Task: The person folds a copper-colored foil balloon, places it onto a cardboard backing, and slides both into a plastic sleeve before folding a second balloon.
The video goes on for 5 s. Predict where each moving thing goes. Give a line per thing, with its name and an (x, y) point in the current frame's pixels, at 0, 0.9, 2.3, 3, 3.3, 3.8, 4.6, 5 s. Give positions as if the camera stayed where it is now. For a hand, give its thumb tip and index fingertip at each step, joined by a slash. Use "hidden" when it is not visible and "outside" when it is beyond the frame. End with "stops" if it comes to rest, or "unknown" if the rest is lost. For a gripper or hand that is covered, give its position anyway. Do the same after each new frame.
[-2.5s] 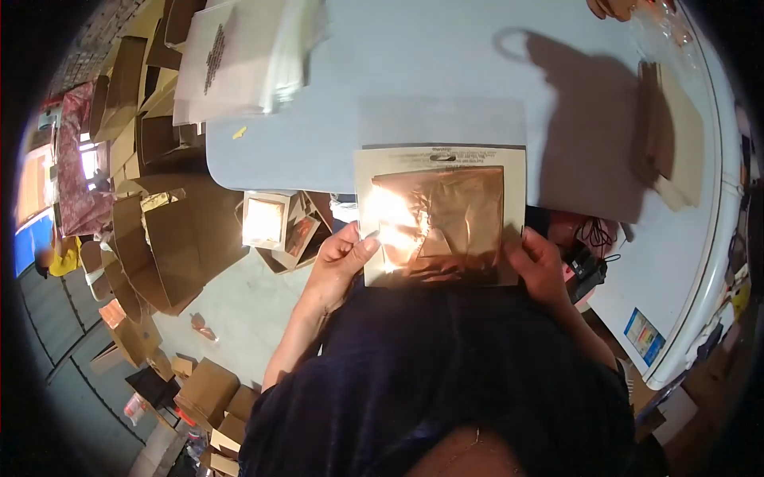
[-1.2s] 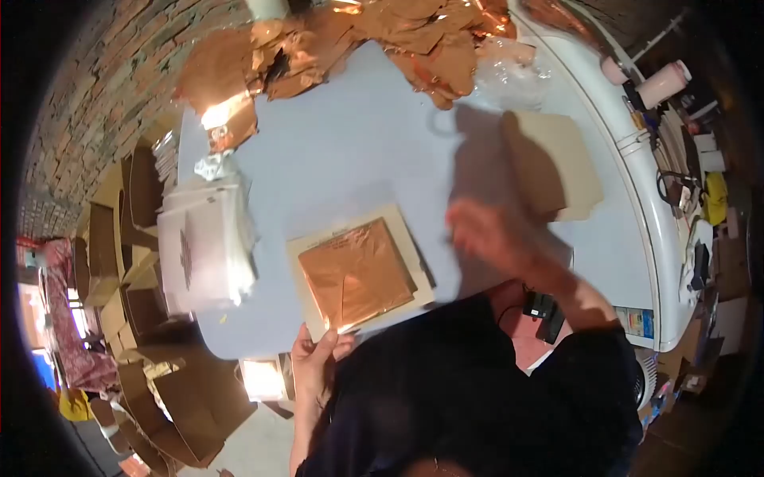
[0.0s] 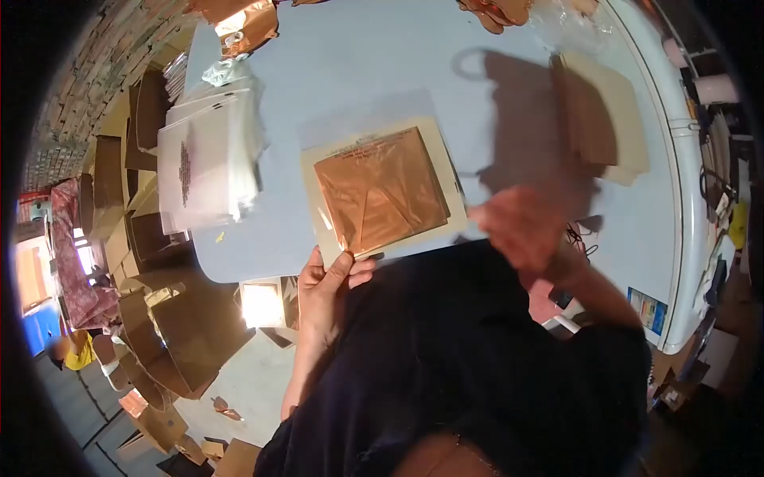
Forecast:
plastic sleeve with folded copper balloon and card: (380, 191) (398, 248) (400, 269) (395, 266) (394, 266) (396, 267) (400, 257) (393, 241)
left hand: (344, 254)/(344, 238) (357, 307)/(359, 287) (359, 308)/(361, 288) (360, 307)/(363, 286) (362, 305)/(364, 292) (362, 305)/(366, 285) (363, 296)/(365, 281) (349, 286)/(349, 265)
right hand: (486, 228)/(475, 213) (471, 196)/(469, 167) (417, 187)/(436, 186) (386, 190)/(399, 182) (352, 194)/(355, 185) (335, 204)/(350, 195) (328, 187)/(339, 180) (413, 156)/(413, 154)

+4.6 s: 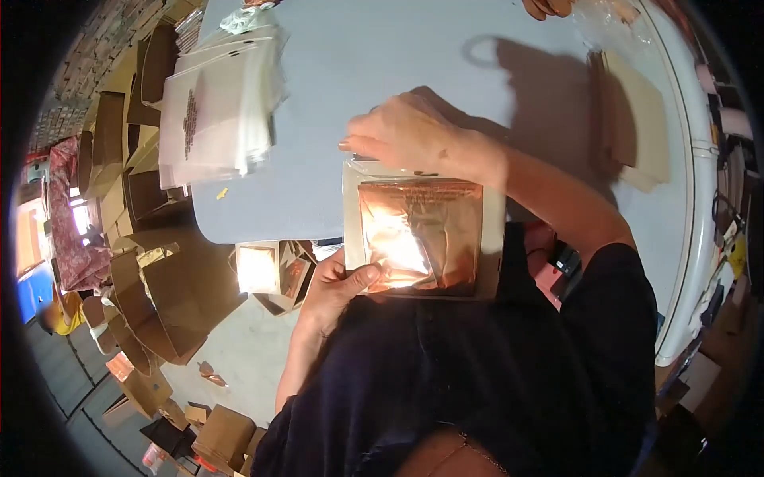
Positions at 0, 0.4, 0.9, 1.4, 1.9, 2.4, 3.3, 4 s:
plastic sleeve with folded copper balloon and card: (420, 230) (412, 212) (414, 206) (410, 213) (408, 206) (407, 205) (405, 185) (406, 122)
left hand: (376, 268)/(378, 253) (363, 257)/(363, 233) (376, 279)/(366, 238) (374, 282)/(365, 249) (374, 276)/(366, 250) (376, 275)/(377, 264) (376, 253)/(393, 257) (366, 198)/(379, 213)
right hand: (351, 147)/(363, 141) (456, 122)/(454, 121) (484, 265)/(477, 241) (477, 263)/(471, 259) (472, 262)/(465, 251) (468, 260)/(464, 249) (463, 241)/(456, 236) (488, 173)/(495, 179)

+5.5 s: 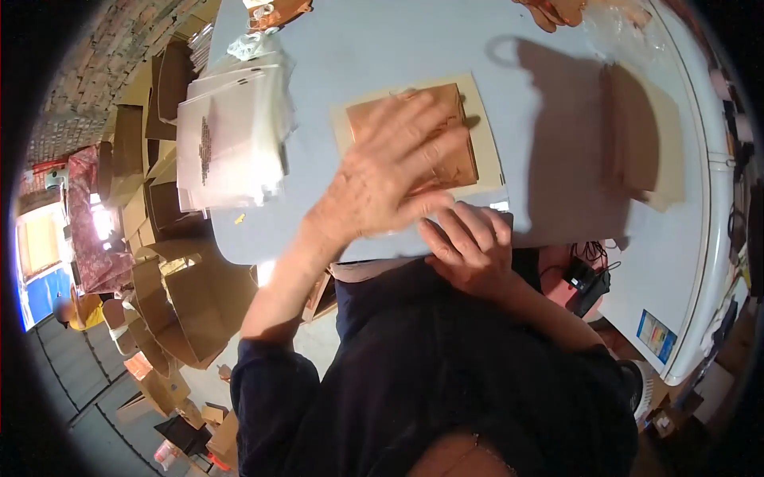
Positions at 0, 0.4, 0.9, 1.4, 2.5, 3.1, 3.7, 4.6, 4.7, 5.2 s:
plastic sleeve with folded copper balloon and card: (415, 141) (417, 143) (417, 143) (417, 143) (417, 143) (416, 143) (422, 174) (421, 177) stops
thin adhesive backing strip: hidden hidden hidden hidden (443, 205) (398, 332) hidden hidden hidden hidden
left hand: (450, 197)/(460, 135) (447, 167)/(460, 120) (455, 176)/(460, 120) (455, 177)/(458, 120) (455, 177)/(459, 121) (449, 172)/(457, 121) (453, 214)/(466, 160) (374, 259)/(374, 241) (373, 255)/(372, 242) (360, 238)/(360, 235)
right hand: (432, 252)/(427, 225) (431, 252)/(425, 226) (436, 253)/(428, 235) (494, 246)/(494, 230) (511, 212)/(512, 207) (450, 389)/(452, 382) (509, 256)/(497, 245) (501, 253)/(501, 248) (502, 251)/(502, 247) (492, 225)/(499, 227)

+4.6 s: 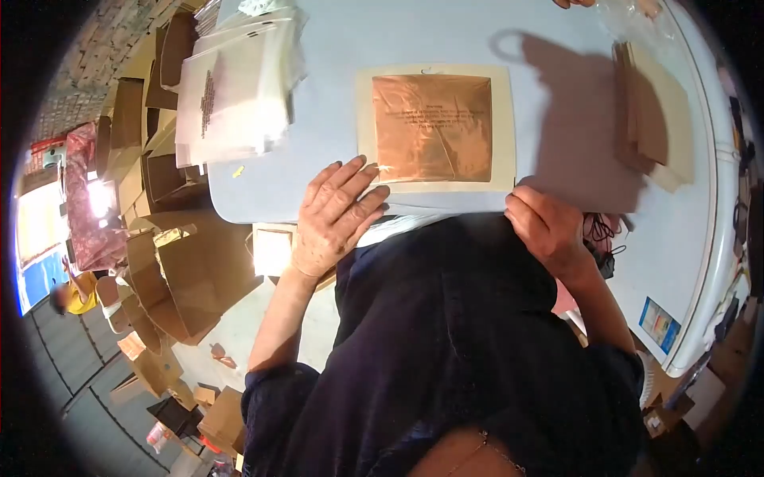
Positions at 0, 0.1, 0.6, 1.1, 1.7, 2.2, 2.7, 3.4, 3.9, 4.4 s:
plastic sleeve with folded copper balloon and card: (433, 129) (432, 128) (430, 134) (431, 135) (419, 141) (404, 148) (392, 167) (283, 294) (303, 264) (297, 255)
left hand: (380, 213)/(381, 191) (380, 208)/(379, 192) (366, 187)/(366, 184) (368, 180)/(362, 180) (361, 191)/(365, 172) (372, 215)/(382, 217) (385, 239)/(390, 226) (291, 298)/(293, 300) (300, 284)/(304, 289) (285, 255)/(272, 252)
right hand: (515, 213)/(517, 205) (516, 209)/(518, 203) (507, 181)/(514, 182) (502, 178)/(511, 174) (507, 170)/(500, 145) (489, 169)/(485, 142) (474, 185)/(481, 144) (459, 182)/(451, 162) (460, 180)/(452, 165) (474, 212)/(468, 184)

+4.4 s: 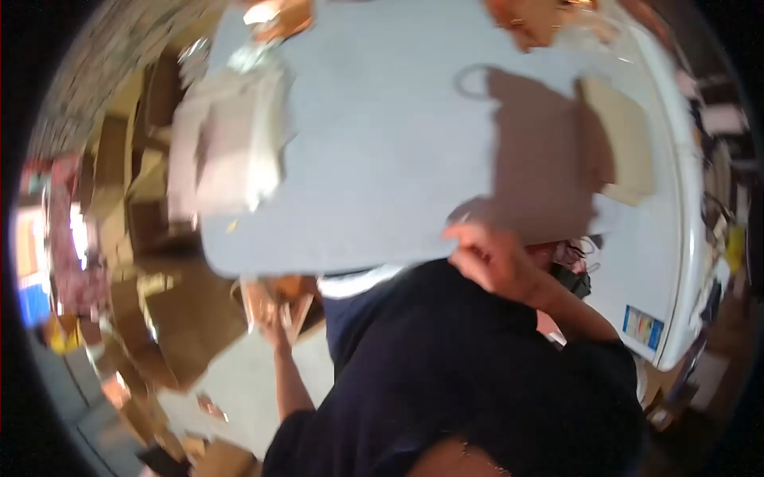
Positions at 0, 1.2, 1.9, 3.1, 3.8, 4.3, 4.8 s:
copper letter A foil balloon: hidden outside outside outside outside (410, 1) (415, 89)
left hand: (274, 304)/(261, 302) outside outside outside outside outside outside
right hand: (458, 258)/(451, 234) outside outside outside outside (433, 91)/(431, 87) (451, 151)/(445, 124)

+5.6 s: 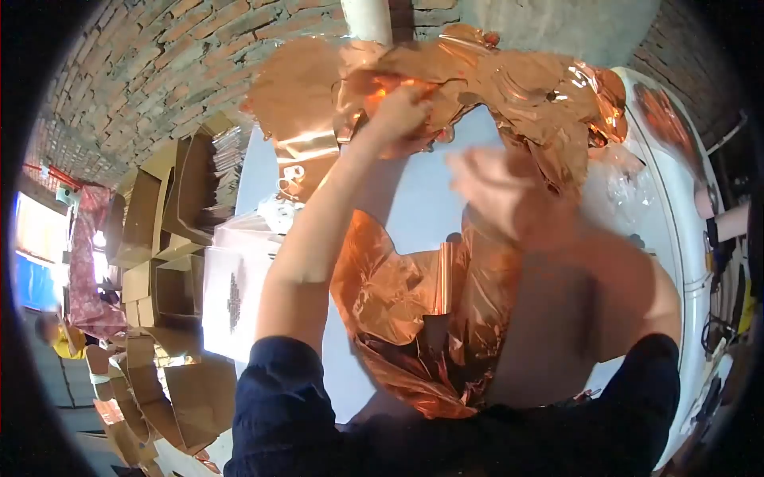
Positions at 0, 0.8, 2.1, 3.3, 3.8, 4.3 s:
pile of copper foil balloons: (403, 95) (396, 82) (403, 95) stops
left hand: (432, 106)/(431, 88) (436, 130)/(429, 105) (340, 255)/(339, 227) (314, 204)/(300, 174) (302, 231)/(302, 217) (276, 166)/(267, 138)
right hand: (460, 195)/(454, 175) (391, 34)/outside (489, 266)/(482, 237) (390, 221)/(379, 210) (313, 173)/(308, 166) (314, 148)/(319, 147)

